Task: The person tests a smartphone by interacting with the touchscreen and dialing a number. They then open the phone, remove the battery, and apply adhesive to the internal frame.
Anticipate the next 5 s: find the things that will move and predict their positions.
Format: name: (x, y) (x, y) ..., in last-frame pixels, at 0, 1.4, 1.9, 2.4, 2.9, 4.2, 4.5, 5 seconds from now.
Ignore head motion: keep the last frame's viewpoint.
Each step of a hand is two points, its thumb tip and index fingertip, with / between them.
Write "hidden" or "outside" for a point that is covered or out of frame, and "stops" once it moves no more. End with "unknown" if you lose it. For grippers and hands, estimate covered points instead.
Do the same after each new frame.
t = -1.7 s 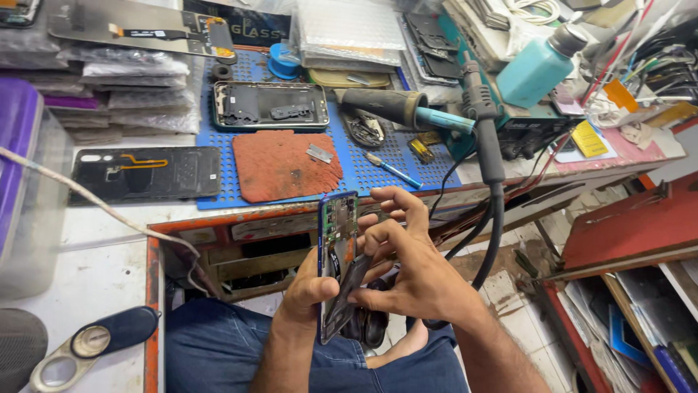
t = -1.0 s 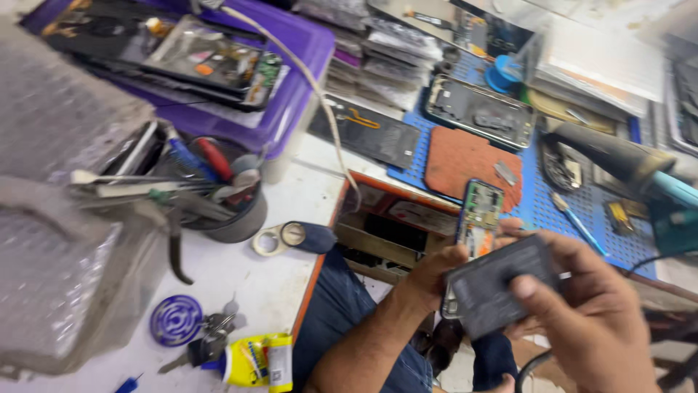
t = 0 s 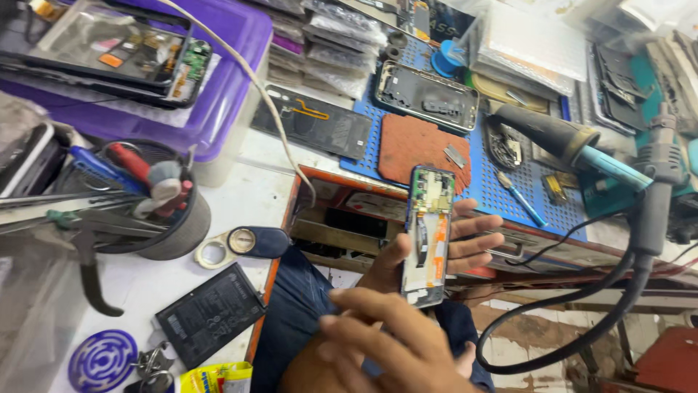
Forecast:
blue-edged phone frame: (429, 236) (448, 241) (429, 231) (428, 229) (433, 227) (492, 168) (435, 199) (446, 197)
left hand: (400, 240)/(475, 207) (417, 255)/(482, 207) (417, 274)/(449, 178) (418, 266)/(445, 175) (425, 268)/(446, 176) (402, 269)/(428, 179) (386, 279)/(408, 179) (377, 272)/(407, 181)
right hand: (332, 348)/(336, 317) (471, 265)/(481, 252) (422, 317)/(465, 245) (427, 302)/(460, 253) (434, 298)/(468, 255) (549, 217)/(475, 205) (476, 252)/(438, 231) (476, 164)/(472, 150)

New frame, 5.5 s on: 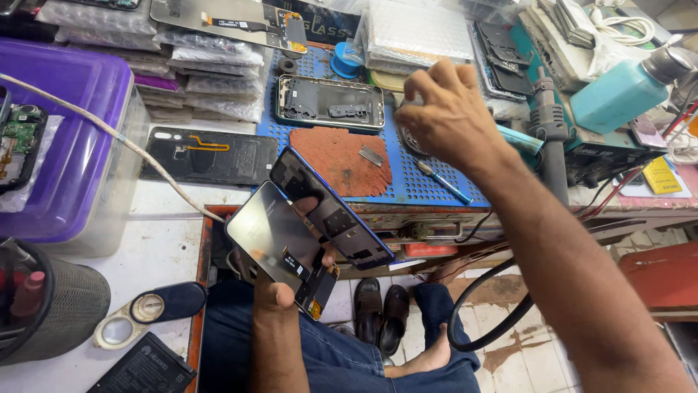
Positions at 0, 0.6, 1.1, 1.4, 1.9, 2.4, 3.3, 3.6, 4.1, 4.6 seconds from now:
blue-edged phone frame: (332, 210) (334, 209) (332, 210) (331, 206) (332, 193) (331, 184) (340, 174) stops
silver-backed phone display panel: (281, 248) (284, 249) (282, 248) (280, 246) (288, 243) (295, 252) (247, 265) (257, 274) (317, 285) (324, 274)
small grey metal blade: (371, 157) (371, 157) (366, 156) (380, 82) stops
left hand: (282, 304)/(309, 201) (286, 303)/(312, 200) (286, 303)/(310, 200) (289, 298)/(312, 199) (306, 273)/(314, 192) (306, 290)/(312, 196) (269, 283)/(269, 203) (282, 322)/(273, 209) (322, 354)/(357, 236) (345, 345)/(354, 228)
right hand: (402, 126)/(400, 127) (398, 132)/(398, 128) (372, 167)/(374, 150) (391, 85)/(387, 84) (359, 194)/(359, 147) (349, 262)/(348, 155) (347, 249)/(339, 166) (339, 288)/(344, 226) (360, 316)/(346, 293) (348, 342)/(350, 249)

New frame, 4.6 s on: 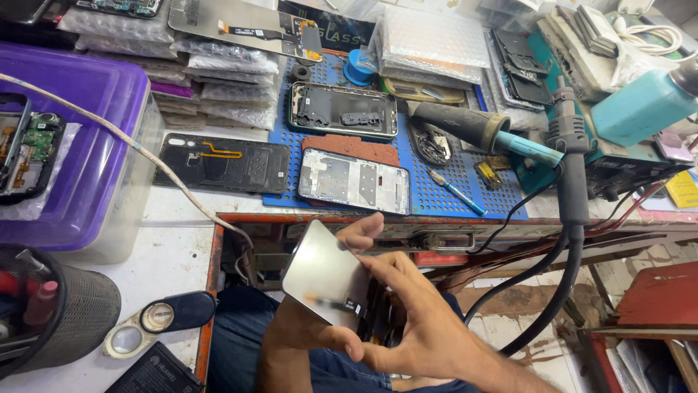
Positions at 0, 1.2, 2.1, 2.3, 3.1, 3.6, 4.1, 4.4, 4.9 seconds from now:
silver-backed phone display panel: (333, 284) (414, 51) stops
yellow glue tube: hidden hidden outside (374, 328) (335, 272) (336, 322) (350, 317) (354, 317) (348, 316)
left hand: (352, 357)/(363, 237) (332, 229)/(279, 192) (378, 239)/(347, 210) (313, 263)/(294, 222) (336, 289)/(338, 265) (334, 280)/(335, 283) (335, 278)/(332, 275) (343, 279)/(341, 279) (351, 286)/(349, 273)
right hand: (355, 353)/(358, 257) (439, 70)/(460, 40) (322, 386)/(305, 349) (406, 317)/(411, 273) (373, 262)/(380, 238) (352, 295)/(355, 279) (365, 287)/(365, 272) (368, 286)/(367, 271) (365, 298)/(360, 281)

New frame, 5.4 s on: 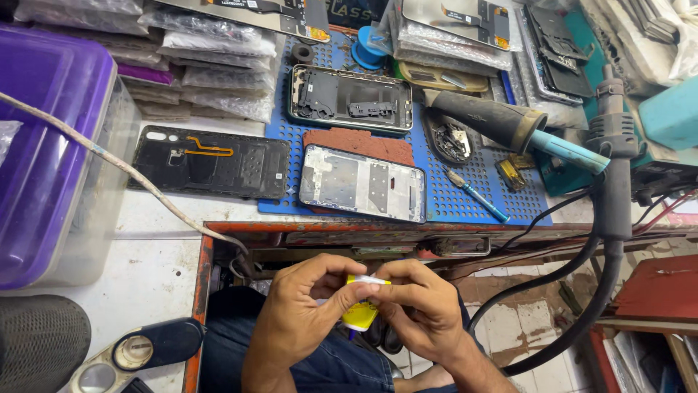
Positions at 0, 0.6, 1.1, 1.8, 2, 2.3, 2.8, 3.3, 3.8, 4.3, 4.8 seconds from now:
yellow glue tube: (361, 306) (390, 315) (392, 298) (353, 209) (325, 167) (323, 167) (323, 167) (321, 168) (321, 167) (320, 170) (319, 173)
left hand: (368, 289)/(361, 265) (397, 325)/(404, 287) (388, 314)/(381, 270) (285, 252)/(289, 261) (253, 236)/(260, 222) (292, 231)/(272, 204) stops
right hand: (381, 301)/(377, 291) (376, 325)/(370, 296) (396, 305)/(387, 283) (371, 214)/(359, 203) (339, 172)/(335, 162) (335, 171)/(334, 165) (335, 170)/(335, 163) (335, 170)/(335, 162) (335, 171)/(335, 161) (334, 173)/(334, 164) (334, 175)/(333, 167)

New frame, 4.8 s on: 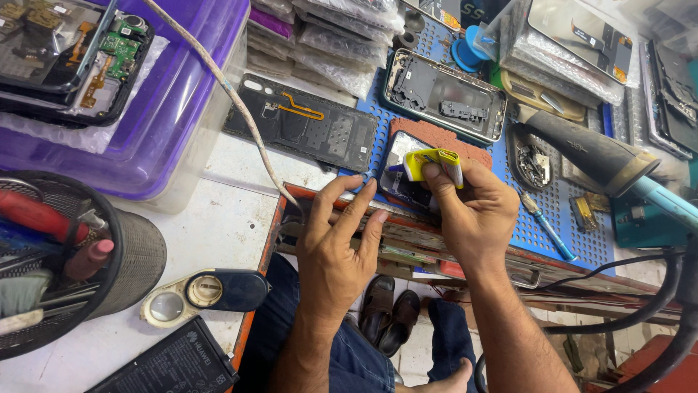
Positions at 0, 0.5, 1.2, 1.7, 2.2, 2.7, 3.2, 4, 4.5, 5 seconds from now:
yellow glue tube: (429, 165) (428, 169) (425, 173) (425, 176) (424, 178) (426, 181) (431, 187) (439, 192) (437, 196) (448, 200)
left hand: (385, 216)/(373, 184) (385, 216)/(373, 184) (385, 216)/(373, 184) (385, 216)/(373, 183) (385, 216)/(374, 184) (386, 213)/(372, 184) (391, 207)/(374, 182) (392, 210)/(375, 183) (396, 218)/(401, 175) (406, 220)/(405, 182)
right hand: (432, 170)/(432, 161) (430, 175)/(431, 170) (428, 177)/(428, 172) (426, 179)/(427, 177) (426, 181)/(427, 177) (426, 185)/(429, 180) (431, 190)/(432, 183) (441, 196)/(442, 191) (438, 200)/(440, 194) (447, 205)/(449, 200)

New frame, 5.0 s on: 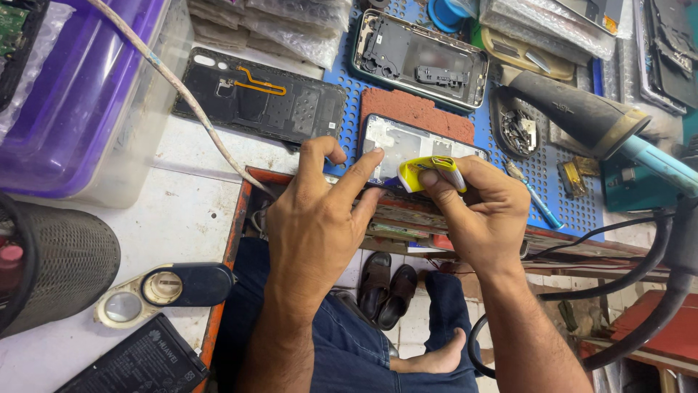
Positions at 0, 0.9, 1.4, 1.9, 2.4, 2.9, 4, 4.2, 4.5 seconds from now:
yellow glue tube: (426, 172) (441, 179) (451, 183) (460, 186) (472, 189) (481, 192) (501, 201) (497, 206) (551, 206)
right hand: (426, 178)/(428, 172) (442, 183)/(443, 175) (452, 186)/(455, 180) (462, 190)/(463, 183) (472, 194)/(474, 185) (481, 197)/(481, 188) (501, 205)/(501, 197) (502, 209)/(503, 203) (547, 214)/(540, 201)

